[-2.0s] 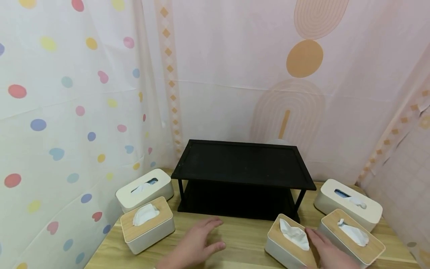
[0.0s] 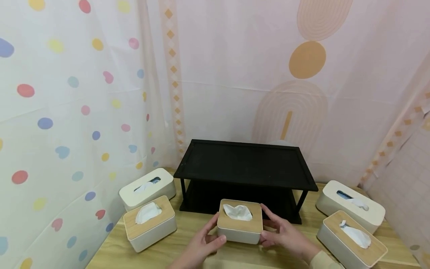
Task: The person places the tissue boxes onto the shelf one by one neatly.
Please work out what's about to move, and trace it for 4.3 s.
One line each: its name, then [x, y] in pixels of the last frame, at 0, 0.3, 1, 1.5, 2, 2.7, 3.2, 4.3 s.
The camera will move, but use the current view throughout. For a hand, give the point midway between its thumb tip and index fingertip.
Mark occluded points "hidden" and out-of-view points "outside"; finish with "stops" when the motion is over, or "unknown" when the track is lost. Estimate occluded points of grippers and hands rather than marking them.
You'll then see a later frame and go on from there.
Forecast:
white tissue box with wooden lid: [240, 220] [232, 214] [222, 203] [219, 199] [213, 196] [205, 193] stops
left hand: [212, 221] [205, 213] [198, 206] [197, 206] [195, 201] [188, 196] [185, 189] [192, 201]
right hand: [251, 214] [243, 207] [232, 197] [227, 193] [220, 189] [212, 188] [210, 190] [215, 197]

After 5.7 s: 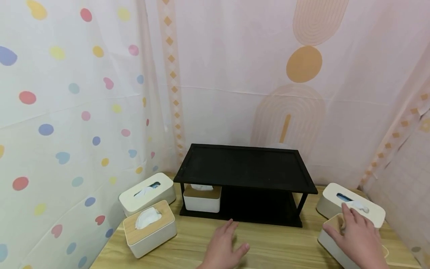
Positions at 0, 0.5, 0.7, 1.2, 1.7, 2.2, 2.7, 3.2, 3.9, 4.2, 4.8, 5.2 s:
white tissue box with wooden lid: [349, 243] [349, 243] [351, 243] [350, 243] [338, 245] [309, 246] [263, 240] [253, 237] [252, 236] [249, 227] [244, 211] [241, 205]
right hand: [320, 212] [332, 222] [330, 224] [328, 230] [317, 231] [284, 238] [242, 234] [244, 225] [262, 228] [259, 224] [253, 208] [249, 202]

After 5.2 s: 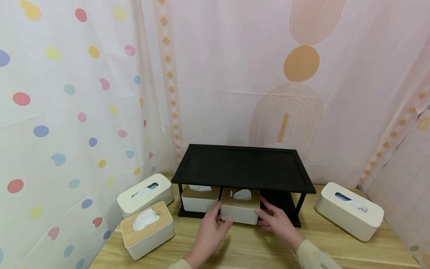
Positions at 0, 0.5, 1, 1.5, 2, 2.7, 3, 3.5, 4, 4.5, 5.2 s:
white tissue box with wooden lid: [148, 230] [148, 230] [148, 230] [148, 230] [148, 230] [148, 229] [155, 228] [176, 228] [183, 228] [193, 229] [220, 230]
left hand: [216, 209] [217, 209] [217, 210] [211, 214] [161, 210] [123, 227] [131, 226] [150, 223] [159, 223] [170, 223] [198, 223]
right hand: [248, 202] [246, 197] [246, 197] [236, 219] [207, 216] [174, 219] [173, 220] [185, 219] [194, 221] [205, 223] [234, 227]

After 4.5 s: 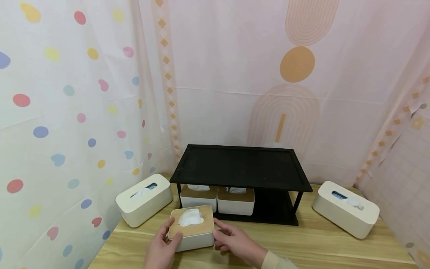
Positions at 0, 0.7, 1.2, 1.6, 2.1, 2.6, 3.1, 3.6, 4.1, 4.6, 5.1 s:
white tissue box with wooden lid: [191, 228] [218, 229] [239, 231] [254, 232] [264, 233] [264, 233] [264, 233] [265, 232] [269, 230] [277, 224] [278, 220]
left hand: [169, 223] [197, 222] [217, 225] [229, 225] [236, 223] [233, 226] [234, 228] [234, 228] [239, 227] [247, 223] [248, 218]
right hand: [204, 222] [232, 225] [253, 228] [268, 230] [276, 230] [278, 231] [278, 230] [279, 232] [282, 231] [288, 227] [287, 222]

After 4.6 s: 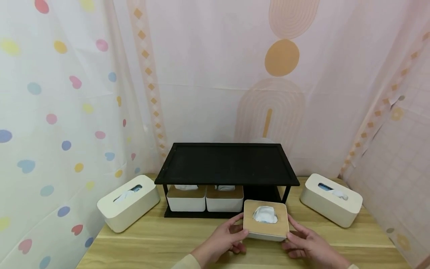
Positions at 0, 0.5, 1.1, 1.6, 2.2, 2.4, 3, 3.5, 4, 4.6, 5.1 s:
white tissue box with wooden lid: [266, 220] [267, 215] [265, 211] [264, 204] [263, 203] [263, 202] stops
left hand: [237, 220] [237, 216] [236, 212] [240, 210] [241, 214] [241, 213] [241, 211] [240, 211] [239, 211] [227, 221] [224, 234]
right hand: [277, 222] [276, 217] [275, 215] [273, 212] [269, 216] [268, 214] [266, 210] [266, 210] [265, 213] [286, 215] [331, 190]

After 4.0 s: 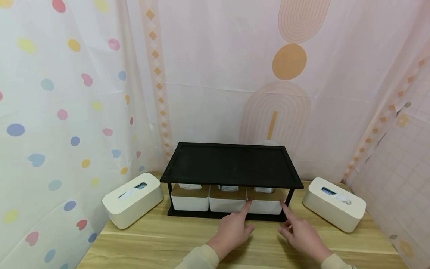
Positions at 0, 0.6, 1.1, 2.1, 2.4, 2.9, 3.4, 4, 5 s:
cream rounded tissue box: [334, 205] [334, 205] [332, 204] [336, 224] [326, 238] [280, 241] [239, 234] [228, 232] [224, 230]
left hand: [242, 212] [230, 221] [226, 234] [224, 237] [232, 244] [238, 242] [206, 230] [192, 226] [188, 226]
right hand: [268, 214] [288, 217] [335, 194] [342, 223] [333, 231] [286, 233] [254, 228] [247, 223] [243, 223]

